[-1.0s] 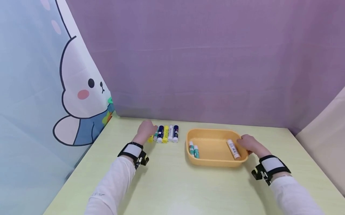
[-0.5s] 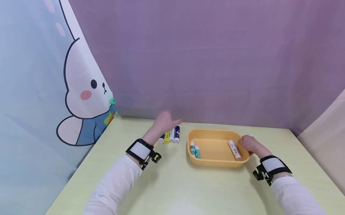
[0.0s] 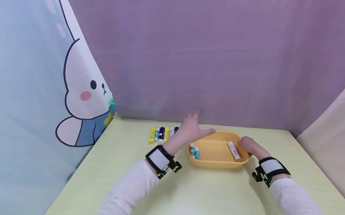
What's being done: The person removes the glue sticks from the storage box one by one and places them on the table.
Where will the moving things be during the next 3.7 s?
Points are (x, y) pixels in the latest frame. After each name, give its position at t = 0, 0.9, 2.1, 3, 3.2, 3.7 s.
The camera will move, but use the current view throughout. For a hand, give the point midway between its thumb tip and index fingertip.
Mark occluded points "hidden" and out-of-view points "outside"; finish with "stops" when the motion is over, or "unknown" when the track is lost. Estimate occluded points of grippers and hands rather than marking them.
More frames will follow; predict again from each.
white glue stick: (234, 151) (234, 151) (233, 148) (232, 148) (232, 148) (227, 147)
left hand: (205, 120) (226, 139) (233, 151) (234, 155) (233, 155) (228, 153)

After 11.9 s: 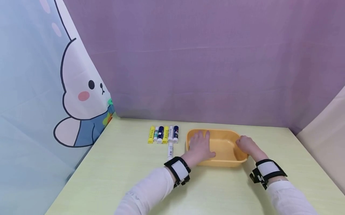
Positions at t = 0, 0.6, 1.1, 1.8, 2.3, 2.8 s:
left hand: (212, 142) (202, 148) (199, 149) (201, 150) stops

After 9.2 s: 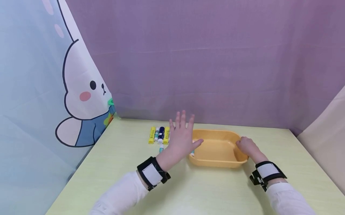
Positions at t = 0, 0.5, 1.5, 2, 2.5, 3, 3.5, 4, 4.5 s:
teal and white glue stick: (192, 151) hidden hidden hidden hidden hidden hidden hidden (184, 125)
left hand: (198, 127) (206, 137) (199, 143) (196, 145) (197, 146) (198, 146) (200, 139) (197, 132) (183, 126)

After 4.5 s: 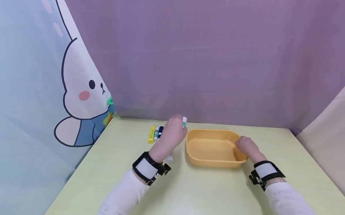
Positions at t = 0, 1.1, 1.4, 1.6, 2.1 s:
teal and white glue stick: (184, 124) (152, 139) (153, 144) (153, 145) (155, 146)
left hand: (182, 125) (151, 139) (151, 143) (150, 144) (153, 146)

